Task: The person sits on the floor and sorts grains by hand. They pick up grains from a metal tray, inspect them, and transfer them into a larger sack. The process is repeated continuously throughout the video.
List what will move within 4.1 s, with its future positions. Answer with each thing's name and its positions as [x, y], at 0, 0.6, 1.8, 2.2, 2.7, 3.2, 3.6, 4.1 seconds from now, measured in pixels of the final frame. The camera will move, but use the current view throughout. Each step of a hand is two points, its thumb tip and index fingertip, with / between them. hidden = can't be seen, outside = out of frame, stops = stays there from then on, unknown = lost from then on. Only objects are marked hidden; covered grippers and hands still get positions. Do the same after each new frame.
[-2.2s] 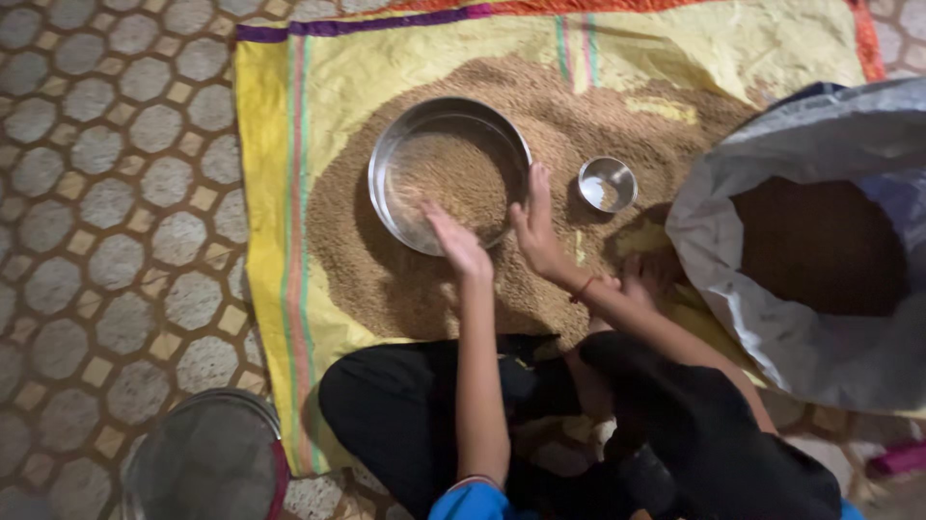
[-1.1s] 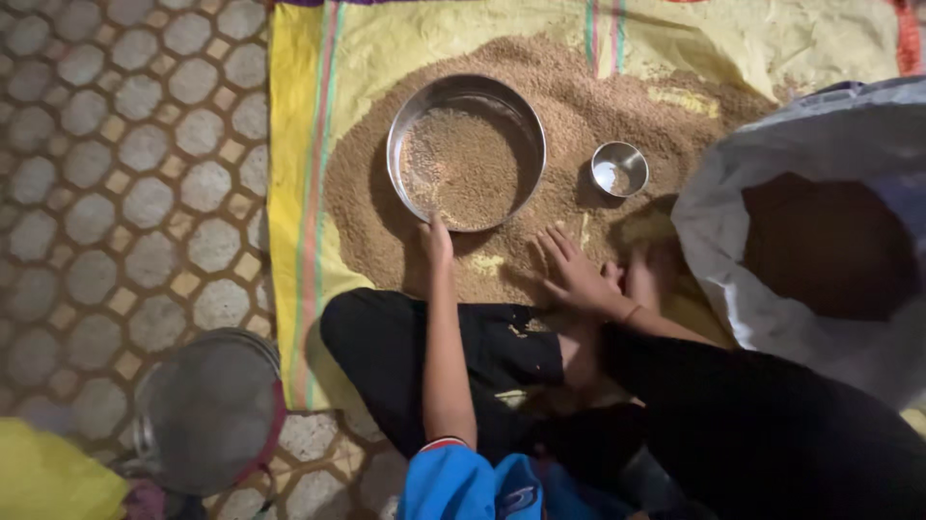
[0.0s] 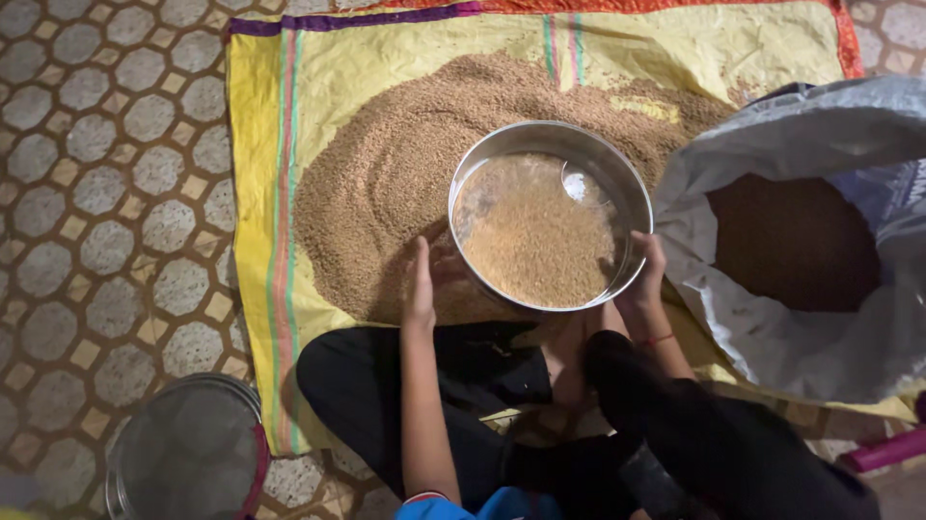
round steel sieve with grain: [550, 217] [558, 249] [558, 255] [581, 237] [579, 216] [571, 211] [565, 229] [583, 201]
left hand: [423, 247]/[437, 239] [416, 247]/[447, 240] [432, 245]/[460, 238] [435, 246]/[468, 242] [433, 246]/[466, 240] [432, 254]/[458, 244] [432, 252]/[464, 236] [431, 243]/[442, 214]
right hand: [637, 232]/[625, 229] [664, 233]/[640, 220] [666, 247]/[651, 237] [688, 238]/[671, 236] [679, 226]/[660, 219] [657, 238]/[643, 234] [656, 239]/[637, 238] [663, 240]/[646, 241]

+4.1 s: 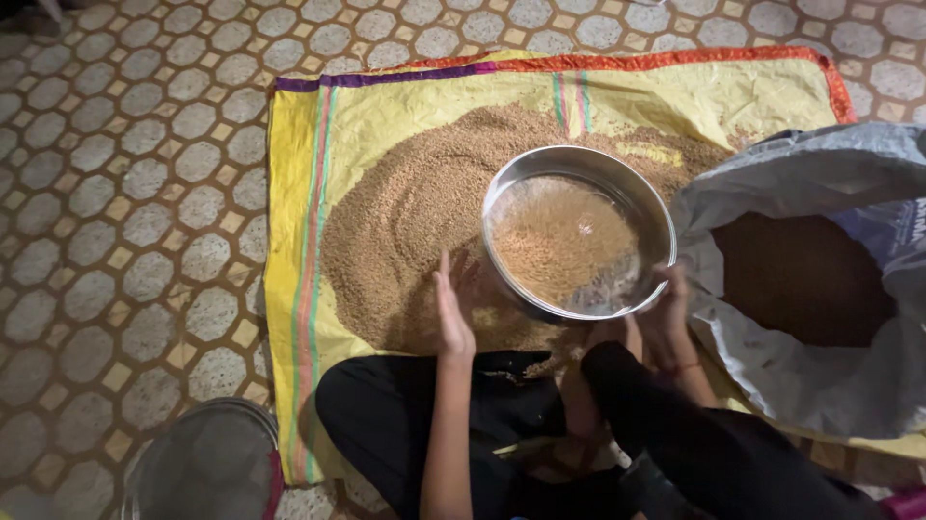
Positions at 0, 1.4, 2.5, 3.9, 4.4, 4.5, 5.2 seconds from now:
round steel sieve with grain: [579, 233] [548, 298] [490, 271] stops
left hand: [433, 271]/[444, 245] [418, 270]/[441, 248] [439, 301]/[421, 277] [475, 232]/[463, 233] [409, 265]/[421, 251] [390, 257]/[405, 244] [395, 286]/[403, 286]
right hand: [657, 269]/[641, 270] [652, 271]/[627, 264] [554, 298]/[568, 264] [554, 291]/[564, 266] [561, 296]/[573, 273] [561, 297]/[573, 270] [556, 307]/[564, 277]

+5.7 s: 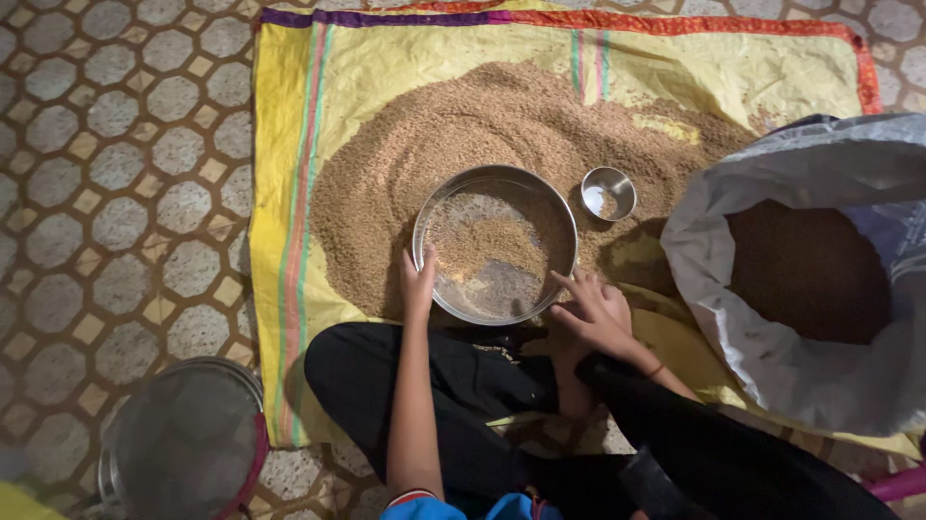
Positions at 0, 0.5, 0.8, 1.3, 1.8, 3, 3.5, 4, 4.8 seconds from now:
left hand: [431, 246]/[411, 245] [430, 253]/[425, 259] [429, 254]/[425, 261] [424, 249]/[423, 256] [417, 251]/[419, 251] [487, 247]/[462, 216] [454, 255]/[448, 233] [425, 254]/[423, 229] [438, 254]/[426, 232]
right hand: [554, 313]/[552, 275] [568, 301]/[559, 279] [572, 298]/[563, 280] [574, 294]/[564, 278] [571, 295]/[563, 273] [539, 310]/[537, 293] [507, 308]/[515, 308] [503, 235]/[511, 210] [501, 284]/[483, 274]

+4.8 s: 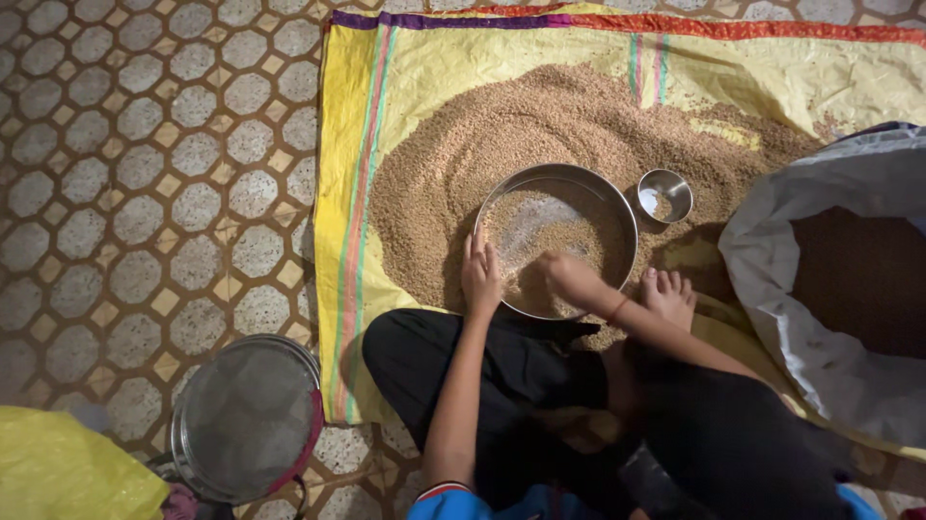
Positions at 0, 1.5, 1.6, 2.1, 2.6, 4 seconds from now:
left hand: [491, 245]/[479, 223] [511, 260]/[488, 230] [510, 260]/[486, 230] [572, 253]/[556, 215] [604, 239]/[599, 212] [547, 310]/[537, 305]
right hand: [550, 279]/[532, 268] [616, 299]/[601, 282] [615, 300]/[605, 288] stops

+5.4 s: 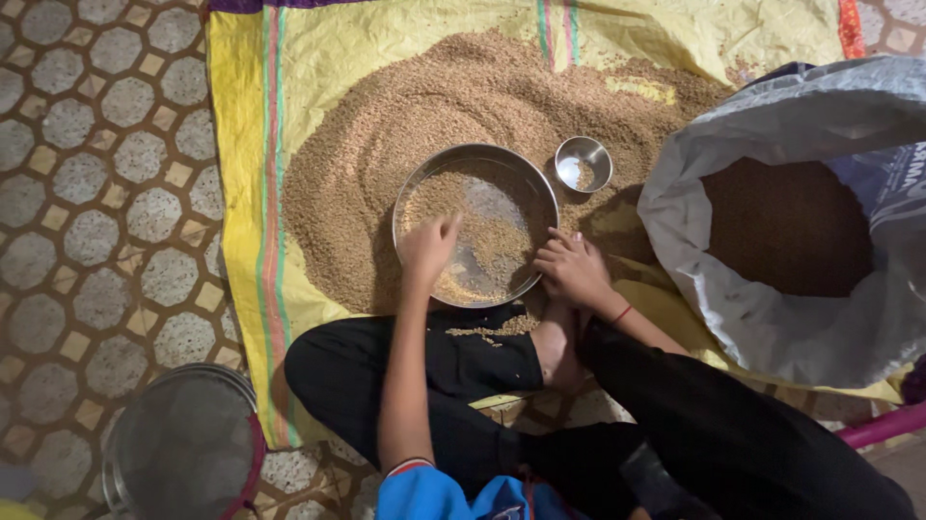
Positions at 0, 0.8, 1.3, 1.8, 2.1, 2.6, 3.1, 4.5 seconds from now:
left hand: [452, 222]/[453, 235] [551, 205]/[541, 201] [419, 234]/[407, 218] [410, 234]/[392, 232] [406, 235]/[388, 233] [408, 237]/[387, 235] [410, 237]/[400, 234] [419, 207]/[420, 194]
right hand: [549, 280]/[540, 266] [550, 282]/[540, 268] [548, 282]/[539, 267] [513, 306]/[528, 272] [472, 273]/[470, 237] [506, 262]/[528, 260] [503, 264]/[512, 246] [612, 300]/[573, 242]

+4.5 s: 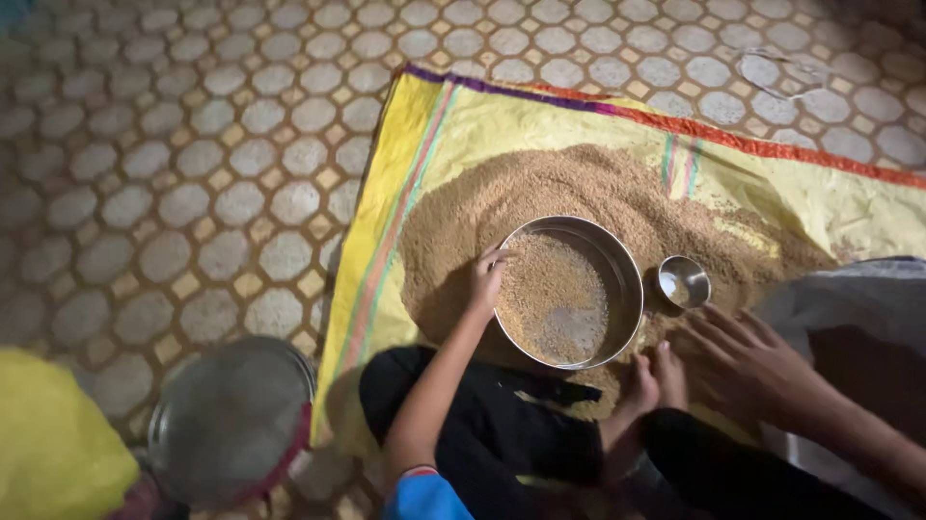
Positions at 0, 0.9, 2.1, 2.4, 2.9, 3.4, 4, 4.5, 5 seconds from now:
round steel sieve with grain: [566, 292] [524, 237] [533, 240] [516, 246] [538, 245] stops
small steel cup: [683, 283] [683, 283] [683, 283] [683, 283] [681, 262] [688, 276] [673, 249] [649, 248] [644, 241]
left hand: [503, 258]/[507, 247] [455, 213]/[457, 198] [464, 211]/[466, 199] [454, 218]/[461, 202] [470, 219]/[471, 204] stops
right hand: [701, 397]/[672, 330] [545, 237]/[583, 212] [518, 228]/[519, 225] [550, 238]/[554, 235] [670, 269]/[681, 264] [675, 292]/[680, 286] [666, 261]/[663, 260] [641, 263]/[638, 261] [647, 247]/[650, 234]

